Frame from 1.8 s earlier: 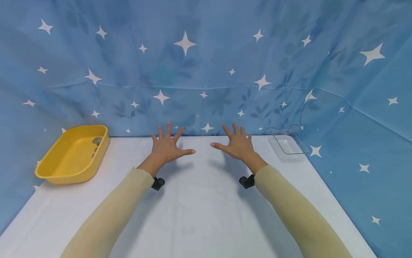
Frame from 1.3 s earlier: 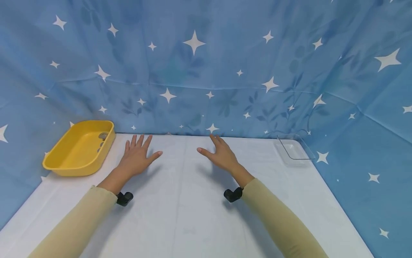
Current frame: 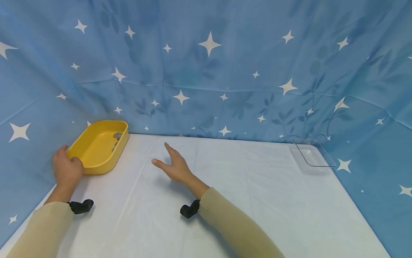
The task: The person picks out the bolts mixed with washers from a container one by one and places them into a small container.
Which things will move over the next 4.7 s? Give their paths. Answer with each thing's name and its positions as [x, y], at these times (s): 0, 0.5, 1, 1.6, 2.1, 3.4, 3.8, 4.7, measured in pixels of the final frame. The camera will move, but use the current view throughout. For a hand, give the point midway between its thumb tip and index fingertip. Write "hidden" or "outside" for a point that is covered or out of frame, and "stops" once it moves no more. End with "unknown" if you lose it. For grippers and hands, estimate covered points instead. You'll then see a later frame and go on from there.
yellow plastic tray: [98, 147] [98, 147] [112, 150] [123, 153] [133, 154] [163, 157] [175, 157] [203, 158]
left hand: [68, 153] [67, 159] [82, 160] [97, 162] [109, 161] [145, 158] [157, 157] [184, 157]
right hand: [162, 151] [150, 153] [136, 157] [142, 157] [153, 158] [187, 161] [200, 161] [228, 162]

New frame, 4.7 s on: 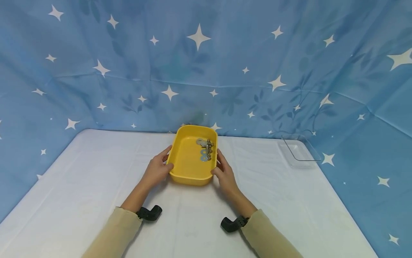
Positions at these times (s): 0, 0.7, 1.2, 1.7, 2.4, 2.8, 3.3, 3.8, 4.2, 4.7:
yellow plastic tray: [192, 155] [201, 154] [206, 151] [215, 152] [228, 152] [236, 153] stops
left hand: [174, 155] [181, 154] [186, 154] [195, 155] [210, 154] [220, 154] [220, 147] stops
right hand: [218, 159] [227, 156] [232, 154] [242, 155] [254, 156] [263, 158] [265, 158] [268, 153] [260, 137] [238, 137]

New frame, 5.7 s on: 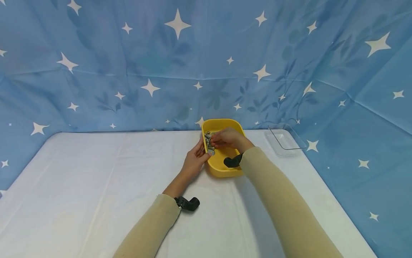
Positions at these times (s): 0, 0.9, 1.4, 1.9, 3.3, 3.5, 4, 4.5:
silver bolt: hidden hidden hidden [210, 142] [260, 125] [266, 126] [278, 130] [277, 135]
right hand: [214, 138] [210, 142] [209, 142] [210, 141] [259, 126] [267, 128] [280, 131] [280, 136]

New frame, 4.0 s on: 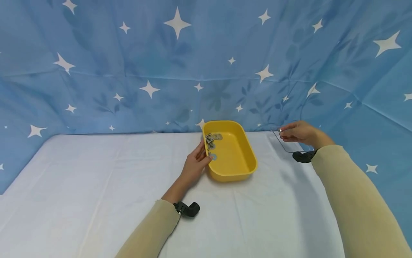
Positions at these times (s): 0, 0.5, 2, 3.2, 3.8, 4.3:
small clear container: [288, 143] [288, 143] [284, 143] [272, 146] [271, 144] hidden
right hand: [283, 133] [283, 138] [276, 142] [265, 132] [245, 120] [223, 127]

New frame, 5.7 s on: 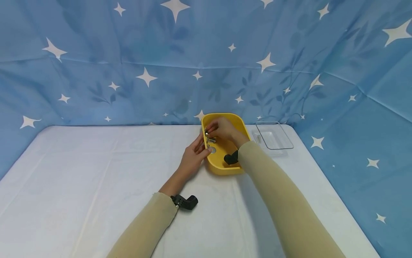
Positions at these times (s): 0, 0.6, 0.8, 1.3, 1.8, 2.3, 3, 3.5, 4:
silver bolt: hidden hidden hidden hidden [210, 133] [213, 132] [221, 130] [229, 128] [253, 122]

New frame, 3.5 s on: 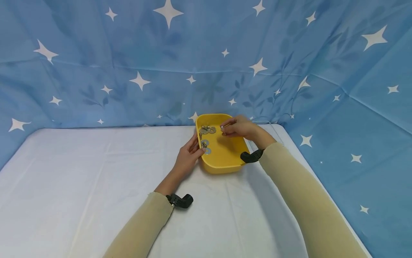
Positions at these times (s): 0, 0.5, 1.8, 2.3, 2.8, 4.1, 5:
silver bolt: [223, 129] [245, 123] [256, 136] [256, 136] hidden hidden hidden
right hand: [225, 128] [246, 122] [258, 136] [258, 137] [258, 136] [225, 122] [208, 132]

